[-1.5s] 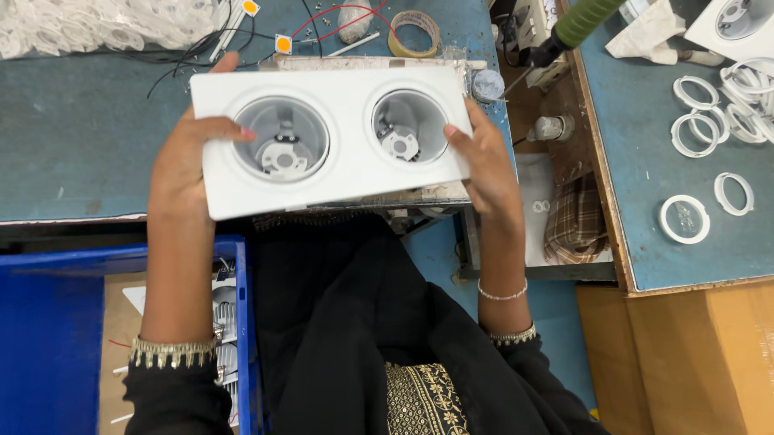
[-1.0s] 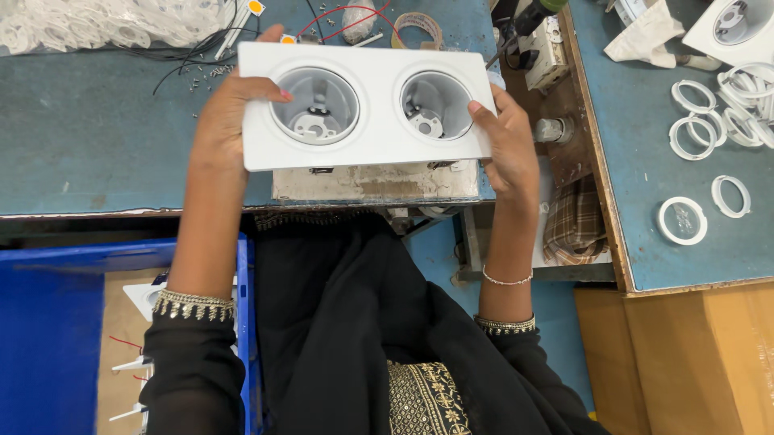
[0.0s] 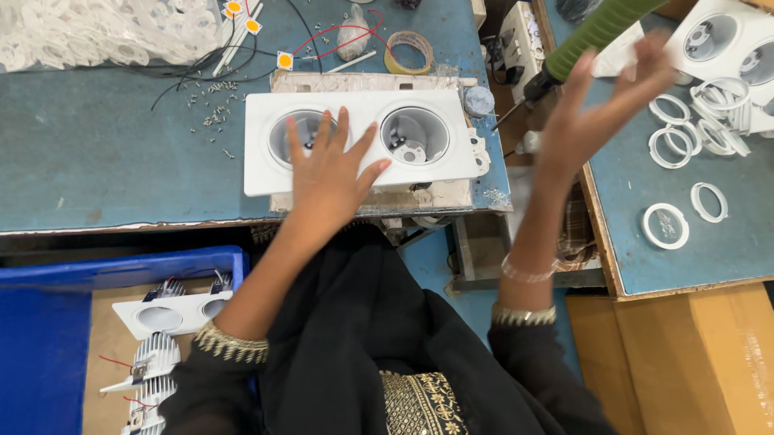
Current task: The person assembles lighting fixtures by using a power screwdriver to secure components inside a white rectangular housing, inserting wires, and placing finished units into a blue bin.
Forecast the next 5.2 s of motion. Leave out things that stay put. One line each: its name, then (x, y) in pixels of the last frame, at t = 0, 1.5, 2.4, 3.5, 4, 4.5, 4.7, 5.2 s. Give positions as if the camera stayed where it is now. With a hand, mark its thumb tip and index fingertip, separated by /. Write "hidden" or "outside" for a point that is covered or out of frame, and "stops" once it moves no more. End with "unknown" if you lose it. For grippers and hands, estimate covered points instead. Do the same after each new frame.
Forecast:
white twin-socket light housing: (360, 140) (375, 152) (374, 153) (372, 155) (374, 153) stops
green power screwdriver: (595, 34) (536, 31) (511, 30) (557, 65) (538, 54) (545, 10) (526, 2) (522, 4)
left hand: (382, 162)/(368, 121) (418, 188)/(381, 113) (420, 187)/(392, 123) (419, 191)/(392, 124) (389, 176)/(370, 120) (302, 156)/(267, 91) stops
right hand: (573, 63)/(638, 50) (605, 19)/(510, 22) (567, 20)/(487, 29) (464, 81)/(476, 75) (460, 68)/(473, 71) (481, 9)/(486, 23) outside/(482, 17) outside/(479, 21)

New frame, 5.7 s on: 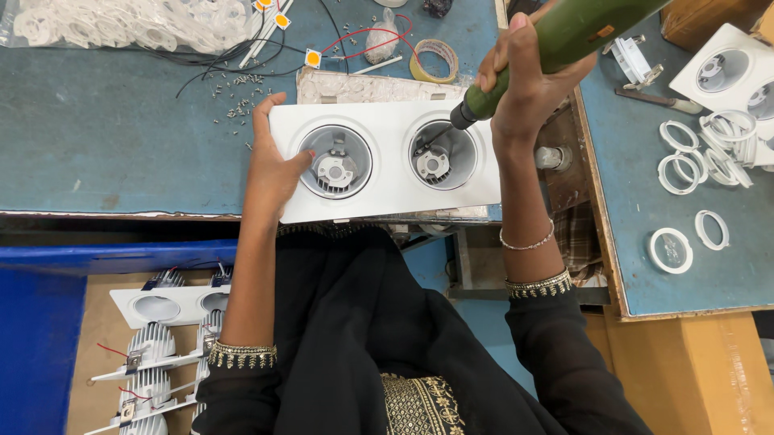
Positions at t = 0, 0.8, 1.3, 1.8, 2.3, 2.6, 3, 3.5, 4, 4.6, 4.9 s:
green power screwdriver: (562, 39) (545, 23) (552, 22) (546, 27) (546, 27) (528, 37) (528, 26) (605, 29) (430, 46) (424, 39) (397, 34)
left hand: (311, 158)/(282, 95) (308, 161)/(285, 96) (307, 158)/(284, 96) (307, 157)/(283, 95) (307, 158)/(284, 97) (308, 159)/(286, 99) (308, 159)/(284, 99) (309, 156)/(281, 98) (310, 151)/(281, 97) (311, 151)/(283, 95) (316, 143)/(283, 94)
right hand: (521, 18)/(521, 42) (497, 10)/(503, 27) (503, 9)/(506, 28) (495, 16)/(501, 33) (496, 17)/(509, 26) (473, 32)/(513, 17) (479, 21)/(512, 14) (543, 5)/(541, 25) (371, 50)/(381, 63) (360, 50)/(375, 56) (345, 43)/(366, 41)

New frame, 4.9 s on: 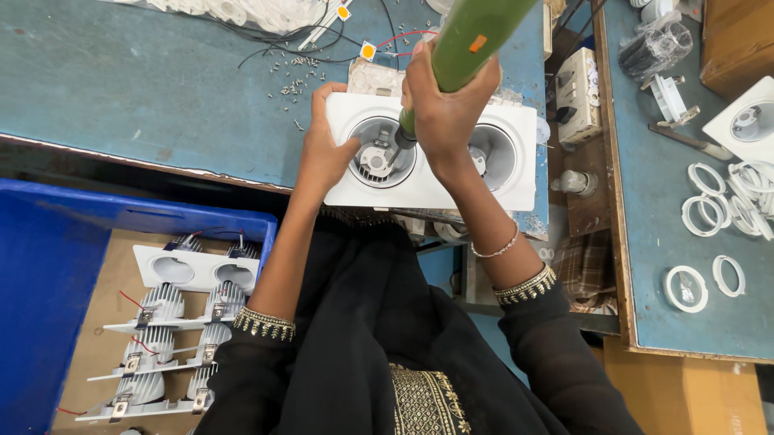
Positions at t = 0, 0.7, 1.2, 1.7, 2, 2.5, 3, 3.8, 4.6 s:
green power screwdriver: (469, 42) (460, 32) (455, 41) (422, 33) (426, 27) (486, 15) (471, 20) (443, 28) (463, 6)
left hand: (362, 137)/(340, 86) (358, 109)/(342, 85) stops
right hand: (418, 44)/(438, 45) (405, 31)/(422, 34) (395, 44)/(407, 49) (375, 37)/(388, 41) (382, 30)/(397, 34) outside (429, 8)/(445, 12) (398, 28)/(420, 18) (413, 12)/(437, 5)

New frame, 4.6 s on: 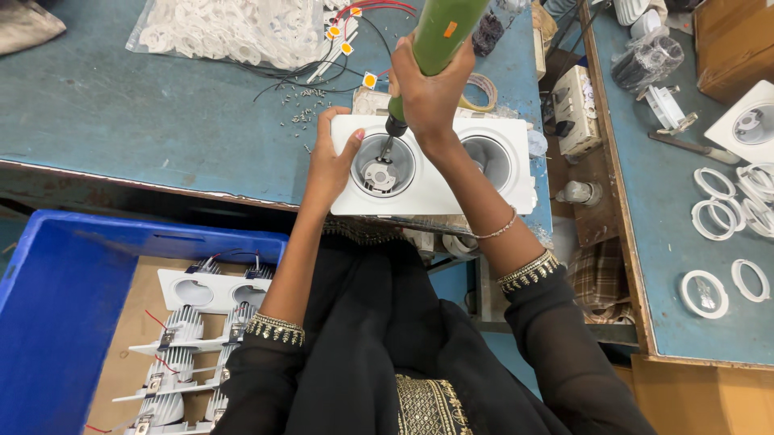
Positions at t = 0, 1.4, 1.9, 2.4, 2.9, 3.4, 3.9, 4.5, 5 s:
green power screwdriver: (443, 33) (430, 31) (458, 32) (665, 85) (744, 159) (758, 113) (745, 99) stops
small black clamp with screws: (383, 160) (383, 160) (383, 160) (383, 155) (384, 155) (387, 156) (392, 134) stops
left hand: (361, 131)/(344, 111) (360, 132)/(342, 113) (359, 136)/(338, 108) (379, 165)/(380, 155) (372, 164)/(376, 158) (380, 158)/(377, 156) (388, 138)/(387, 131) (374, 136)/(380, 129) (377, 138)/(380, 138)
right hand: (399, 42)/(419, 33) (383, 44)/(399, 33) (409, 23)/(428, 21) (590, 70)/(591, 71) (708, 164)/(705, 162) (661, 143)/(686, 138) (393, 139)/(393, 129) (401, 138)/(394, 135) (400, 138)/(395, 136)

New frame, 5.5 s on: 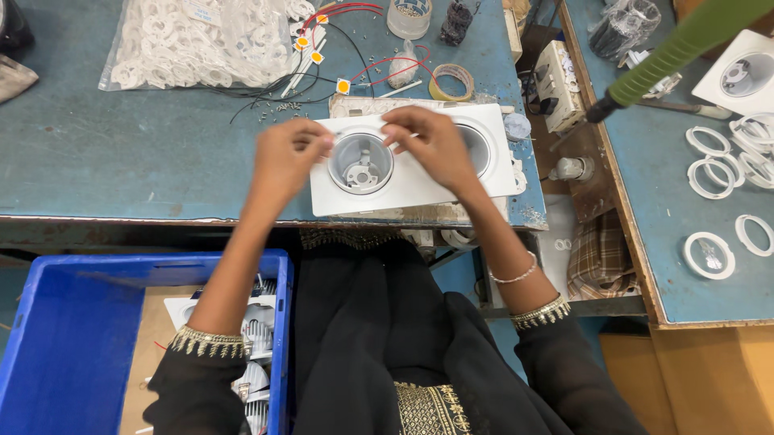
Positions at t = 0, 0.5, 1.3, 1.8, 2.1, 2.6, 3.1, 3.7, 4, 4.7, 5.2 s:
small black clamp with screws: (289, 145) (231, 150) stops
small black clamp with screws: hidden (440, 149) hidden hidden hidden (442, 143) (446, 145) (441, 146) (440, 148) (209, 134) (203, 158)
left hand: (325, 140)/(324, 137) (231, 158)/(220, 155) (434, 155)/(435, 148) (436, 152)/(432, 145) (437, 147)/(436, 140) (433, 149)/(440, 147) (439, 151)/(438, 148) (429, 151)/(434, 151) (430, 155)/(433, 152) (210, 144)/(208, 140) (213, 161)/(203, 144)
right hand: (391, 131)/(386, 122) (450, 155)/(445, 149) (444, 151)/(450, 150) (452, 159)/(456, 150) (453, 158)/(452, 150) (455, 151)/(452, 150) (454, 147)/(450, 145) (452, 140)/(444, 142) (451, 140)/(442, 144) (455, 158)/(449, 145) (447, 179)/(460, 161)

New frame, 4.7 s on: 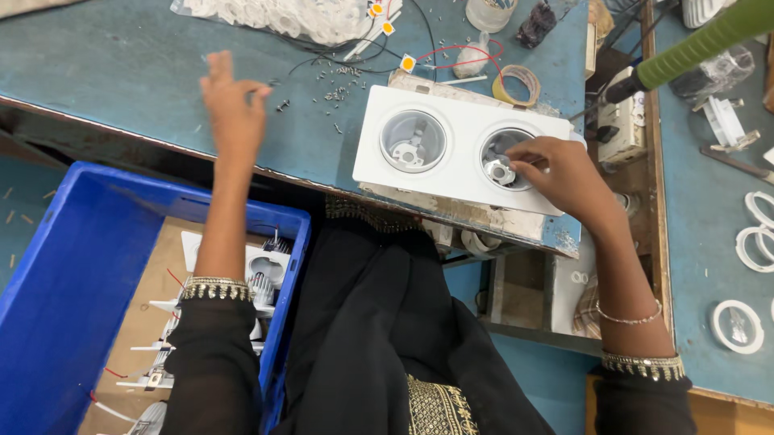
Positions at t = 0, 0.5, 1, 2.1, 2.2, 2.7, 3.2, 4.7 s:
small black clamp with screws: (273, 83) (263, 106) (263, 106) (263, 106) (263, 106) (263, 106) (263, 106) hidden
round white LED holder: (409, 155) (409, 155) (413, 160) (411, 159) (411, 159) (410, 158) (408, 158) (329, 70)
round white LED holder: (501, 172) (492, 175) (494, 171) (498, 159) (498, 160) (498, 157) (496, 155) (341, 61)
left hand: (269, 94)/(268, 90) (268, 111)/(263, 93) (399, 167)/(405, 149) (392, 169)/(400, 148) (392, 170)/(400, 148) (393, 168)/(400, 145) (387, 165)/(400, 147) (334, 71)/(344, 78)
right hand: (514, 166)/(510, 151) (495, 185)/(513, 171) (498, 183)/(518, 171) (503, 175)/(519, 165) (503, 176)/(518, 165) (501, 172)/(519, 162) (500, 170)/(518, 162) (342, 75)/(367, 82)

